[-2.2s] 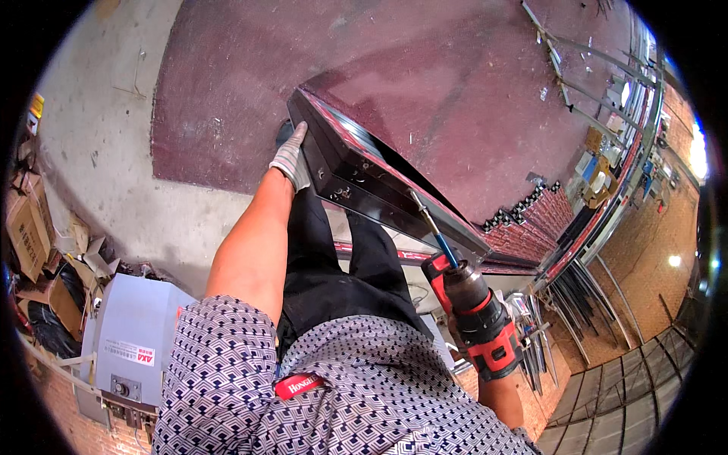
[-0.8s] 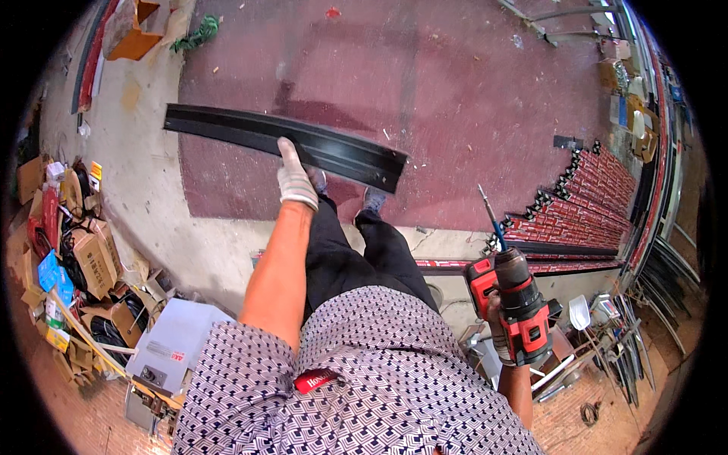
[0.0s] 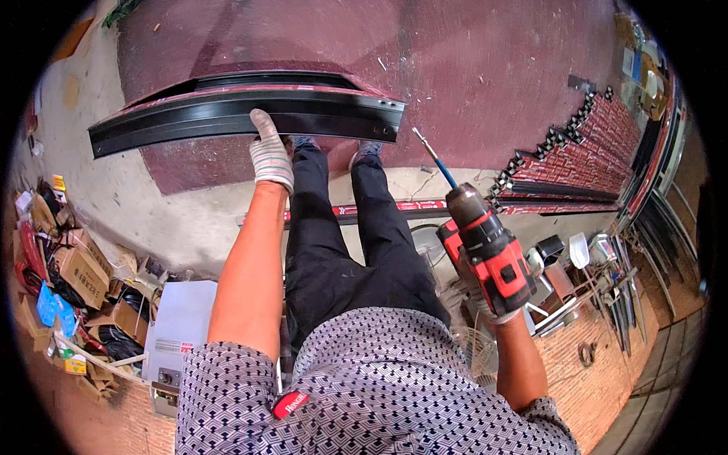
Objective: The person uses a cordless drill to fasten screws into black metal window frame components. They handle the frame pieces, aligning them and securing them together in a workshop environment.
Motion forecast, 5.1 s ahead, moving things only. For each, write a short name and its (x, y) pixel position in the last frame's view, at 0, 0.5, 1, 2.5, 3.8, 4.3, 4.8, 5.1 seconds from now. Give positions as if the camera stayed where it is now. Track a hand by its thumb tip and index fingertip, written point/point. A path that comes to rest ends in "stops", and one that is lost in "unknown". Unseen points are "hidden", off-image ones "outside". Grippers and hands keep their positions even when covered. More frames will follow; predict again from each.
black metal window frame: (250, 110) (252, 114) (258, 115) (274, 113) (272, 88) (272, 83) (261, 114) (266, 115)
red and black cordless drill: (487, 248) (469, 230) (454, 213) (459, 195) (467, 147) (483, 150) (485, 186) (481, 185)
small silver screw: (417, 134) (401, 138) (391, 128) (395, 115) (386, 137) stops
left hand: (253, 109)/(278, 138) (250, 116)/(271, 140) (237, 136)/(256, 160) (227, 76)/(233, 100) (244, 41)/(239, 68) (240, 43)/(233, 70) (228, 87)/(228, 110) (230, 91)/(231, 114)
right hand: (464, 265)/(465, 244) (448, 248)/(454, 237) (443, 229)/(449, 199) (447, 215)/(450, 194) (472, 152)/(460, 141) (475, 179)/(472, 152) (471, 213)/(471, 195) (466, 207)/(470, 181)

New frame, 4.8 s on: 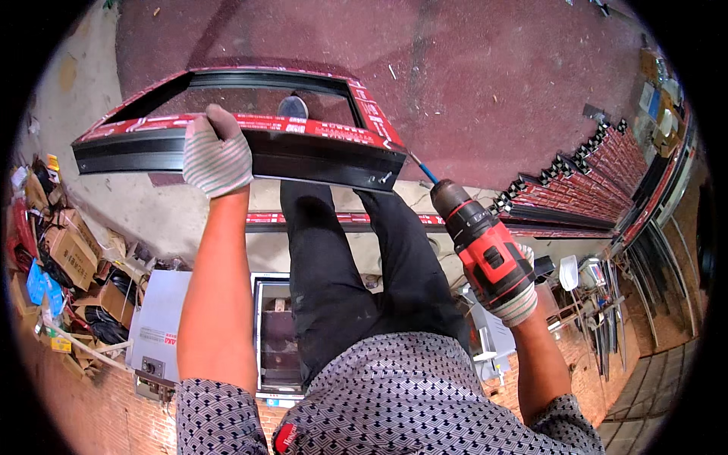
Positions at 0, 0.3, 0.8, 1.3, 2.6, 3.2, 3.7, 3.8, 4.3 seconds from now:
red and black cordless drill: (483, 247) (480, 247) (457, 267) (456, 293) (424, 299) (423, 294) (420, 295) (422, 295) (448, 293)
small silver screw: (386, 177) (386, 177) (386, 177) hidden (372, 187) stops
left hand: (216, 106)/(217, 130) (218, 110)/(220, 135) (276, 140)/(269, 155) (380, 176)/(364, 167) (361, 173)/(368, 193) (365, 176)/(366, 199) (360, 175)/(365, 199) (359, 175)/(366, 200) (356, 172)/(373, 188)
right hand: (464, 273)/(467, 254) (460, 268)/(469, 240) (432, 289)/(444, 261) (435, 307)/(449, 286) (425, 298)/(421, 283) (425, 291)/(419, 279) (416, 298)/(416, 272) (420, 296)/(418, 274) (417, 304)/(422, 282)

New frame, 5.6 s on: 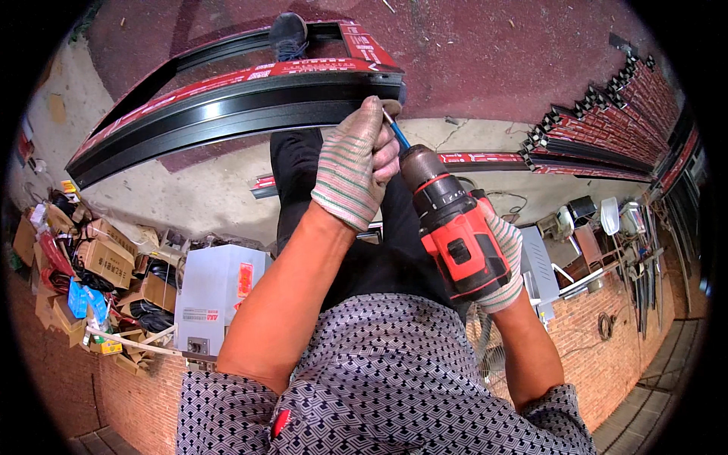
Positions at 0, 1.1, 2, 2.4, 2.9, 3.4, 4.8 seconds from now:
black metal window frame: (233, 102) (241, 105) (229, 108) (259, 106) (260, 108) (269, 104) (281, 105)
red and black cordless drill: (455, 225) (458, 212) (467, 201) (471, 209) (472, 207) (469, 211) (474, 217)
small silver screw: (383, 110) (392, 94) (389, 92) (389, 98) (391, 96) (393, 98) (404, 102)
left hand: (373, 100)/(395, 110) (384, 86)/(398, 110) (320, 104)/(338, 128) (226, 74)/(235, 86) (232, 67)/(237, 83) (240, 67)/(245, 81) (255, 68)/(257, 91)
right hand: (456, 234)/(450, 210) (483, 196)/(464, 188) (475, 203)/(469, 178) (486, 198)/(469, 194) (501, 189)/(479, 184) (482, 206)/(463, 198) (472, 229)/(482, 206)

